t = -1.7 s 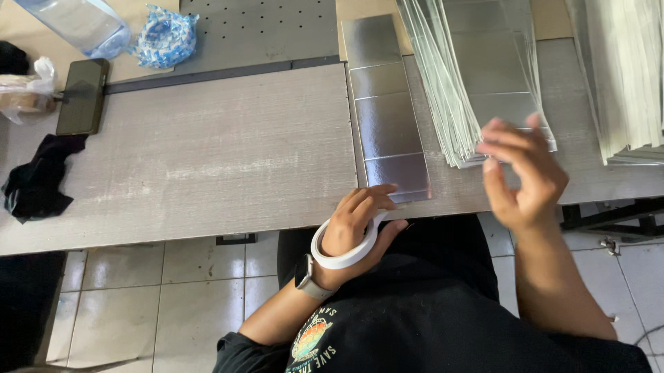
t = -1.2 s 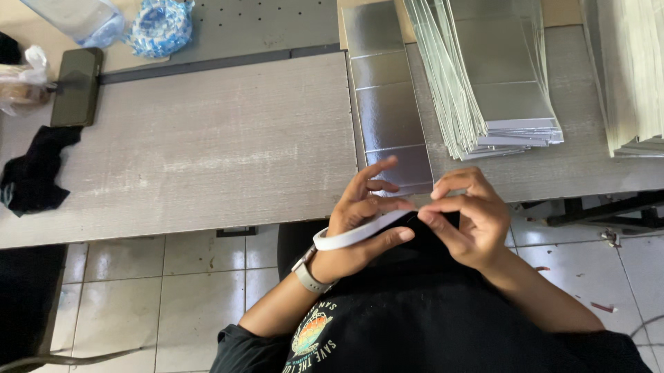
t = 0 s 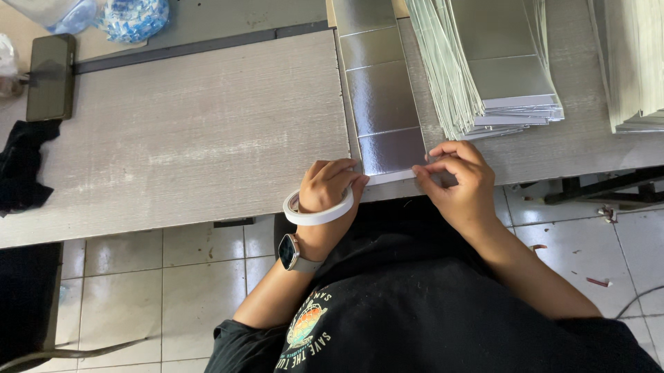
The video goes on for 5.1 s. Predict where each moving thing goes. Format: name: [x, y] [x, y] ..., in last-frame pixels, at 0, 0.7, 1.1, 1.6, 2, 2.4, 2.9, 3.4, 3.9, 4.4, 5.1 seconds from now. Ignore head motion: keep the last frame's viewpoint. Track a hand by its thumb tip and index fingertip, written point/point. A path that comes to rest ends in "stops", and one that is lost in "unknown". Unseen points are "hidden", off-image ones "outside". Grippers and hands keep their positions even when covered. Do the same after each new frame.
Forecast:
white tape roll: [319, 207] [319, 209] [321, 209] [322, 211] [323, 231] [283, 251] [312, 246] [326, 231] [334, 223] [338, 223] [307, 208]
silver foil card strip: [380, 81] [380, 81] [380, 81] [380, 81] [380, 81] [380, 81] [372, 78] [424, 57] [499, 35] [504, 46] [504, 46]
left hand: [365, 175]/[358, 180] [365, 176]/[359, 181] [366, 177]/[360, 181] [364, 184]/[358, 175] [365, 189]/[360, 196] [328, 194]/[326, 198] [371, 205]/[366, 209] [377, 200]/[374, 194] [385, 197]/[381, 186] [400, 208]/[391, 186] [361, 180]/[355, 180]
right hand: [416, 165]/[426, 171] [416, 167]/[433, 177] [427, 161]/[445, 163] [373, 177]/[350, 136] [372, 175]/[346, 138] [370, 183]/[359, 138] [394, 178]/[392, 170] [476, 132]/[472, 136] [521, 118]/[494, 98] [413, 187]/[418, 187] [416, 169]/[429, 173]

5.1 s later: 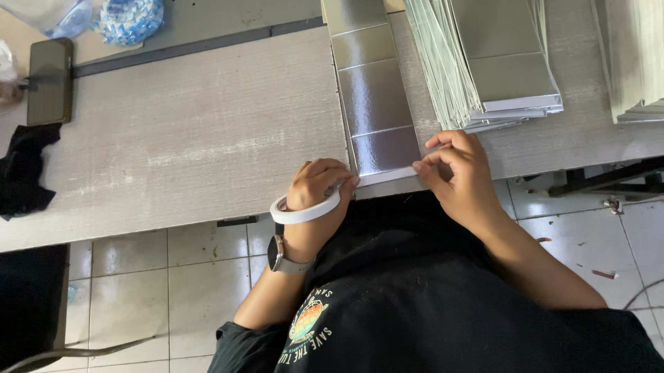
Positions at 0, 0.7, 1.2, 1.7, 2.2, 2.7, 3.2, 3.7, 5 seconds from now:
white tape roll: [305, 206] [307, 207] [306, 208] [306, 209] [259, 258] [207, 206] [198, 156] [155, 154] [146, 154]
silver foil card strip: [372, 81] [372, 81] [372, 81] [372, 81] [372, 81] [377, 51] [503, 14] [493, 29] hidden
stack of taped silver card strips: [486, 52] [486, 52] [486, 52] [486, 52] [486, 52] [486, 52] [486, 52] [486, 52] [491, 34]
left hand: [358, 177]/[352, 177] [354, 178]/[350, 179] [355, 178]/[350, 179] [356, 179]/[350, 179] [308, 208]/[311, 198] [258, 172]/[269, 153] [270, 180]/[233, 185] [198, 162]/[163, 181] [474, 75]/[426, 59]
right hand: [414, 164]/[427, 168] [413, 166]/[426, 170] [418, 166]/[433, 161] [367, 178]/[344, 135] [367, 177]/[344, 133] [421, 157]/[410, 135] [496, 77]/[491, 64] [554, 50]/[579, 28] [496, 23]/[498, 37]

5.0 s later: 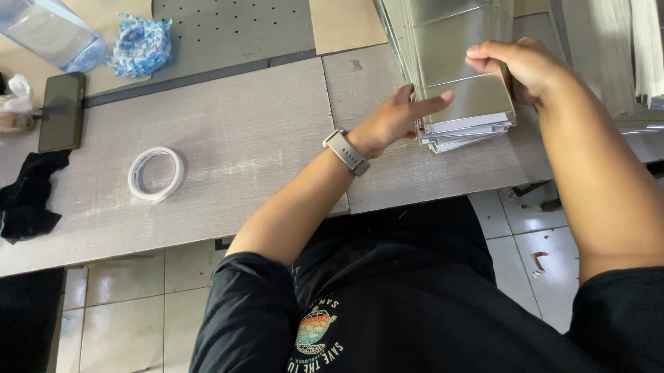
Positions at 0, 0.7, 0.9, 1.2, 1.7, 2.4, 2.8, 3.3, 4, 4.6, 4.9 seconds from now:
stack of taped silver card strips: [454, 62] [449, 60] [445, 59] [439, 60] [421, 50] [349, 120] [358, 116] [364, 108] [377, 109] [375, 117] [377, 111]
left hand: [450, 97]/[410, 84] [439, 94]/[424, 100] [440, 99]/[424, 98] [441, 119]/[426, 90] [323, 105]/[226, 33] [271, 176]/[208, 90] [268, 168]/[227, 94] [266, 164]/[232, 95] [258, 170]/[230, 104] [272, 167]/[237, 106] [265, 172]/[239, 116]
right hand: [470, 52]/[473, 64] [467, 50]/[475, 58] [459, 47]/[461, 56] [458, 57]/[454, 68] [457, 90]/[474, 42] [428, 143]/[400, 61] [378, 181]/[357, 92] [416, 163]/[447, 53] [478, 132]/[502, 49] [496, 126]/[488, 61] [490, 134]/[494, 60]

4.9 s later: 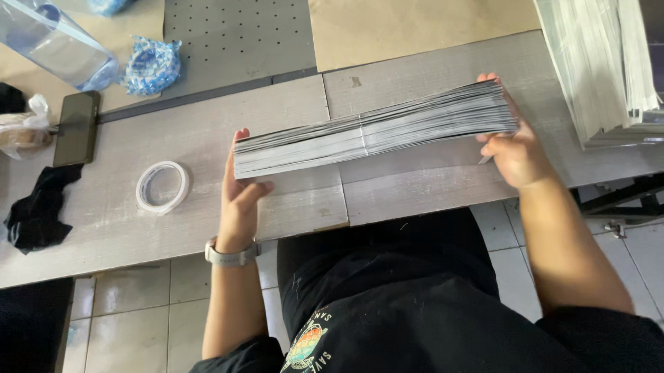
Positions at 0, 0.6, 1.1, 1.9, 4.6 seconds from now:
stack of taped silver card strips: [371, 133] [367, 132] [364, 127] [369, 130] outside
left hand: [269, 187]/[244, 134] [267, 180]/[237, 132] [266, 172]/[257, 138] [273, 179]/[240, 133] [349, 186]/[346, 173]
right hand: [488, 150]/[490, 79] [475, 144]/[471, 83] [438, 162]/[469, 60] [483, 147]/[486, 75] outside

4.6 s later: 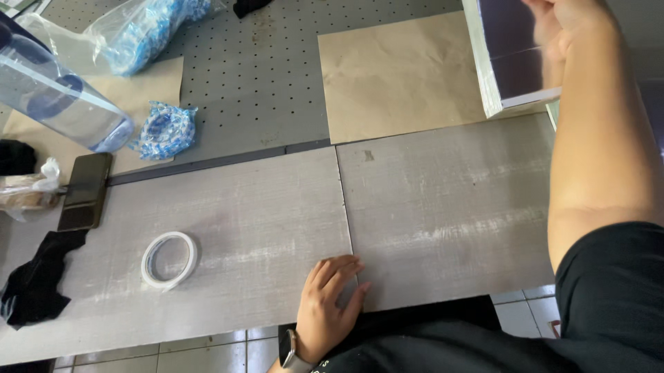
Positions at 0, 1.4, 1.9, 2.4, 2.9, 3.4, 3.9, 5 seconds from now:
stack of taped silver card strips: [510, 47] [489, 42] stops
thick stack of silver card strips: [645, 93] [645, 93] [645, 93] [645, 93] outside outside outside [499, 227]
scratched silver card strip: hidden hidden outside outside outside outside outside [485, 243]
left hand: [366, 283]/[363, 268] [375, 284]/[372, 276] [428, 296]/[430, 287] [610, 250]/[612, 228] outside outside/[653, 224] outside [365, 202]/[374, 185]

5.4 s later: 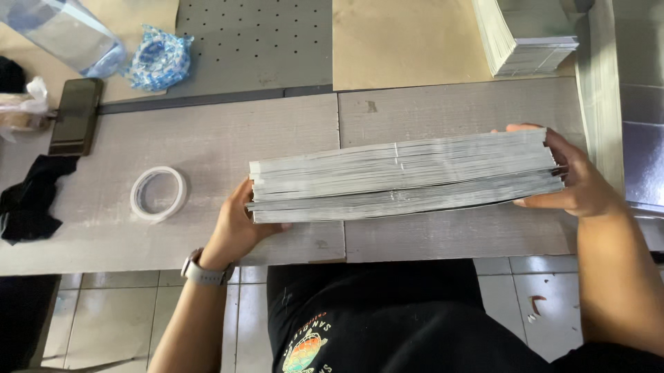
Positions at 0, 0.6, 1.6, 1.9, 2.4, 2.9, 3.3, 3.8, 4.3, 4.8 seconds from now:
thick stack of silver card strips: [403, 176] [357, 178] [340, 188] [341, 183] stops
scratched silver card strip: hidden hidden hidden hidden hidden [360, 222] [357, 233] [399, 270] [355, 235] [342, 217]
left hand: [291, 225]/[275, 182] [225, 239]/[212, 184] [259, 259]/[200, 200] [258, 252]/[202, 198] [258, 253]/[203, 197] [257, 256]/[204, 197] [231, 261]/[204, 200] [222, 257]/[203, 199] [213, 265]/[203, 200] [257, 260]/[203, 199]
right hand: [518, 204]/[513, 130] [472, 189]/[475, 109] [451, 191]/[467, 106] [456, 183]/[477, 116] [476, 179]/[492, 147] [478, 198]/[491, 181] [484, 215]/[492, 207] [528, 229]/[500, 203] [488, 197]/[481, 190] [454, 195]/[461, 169]

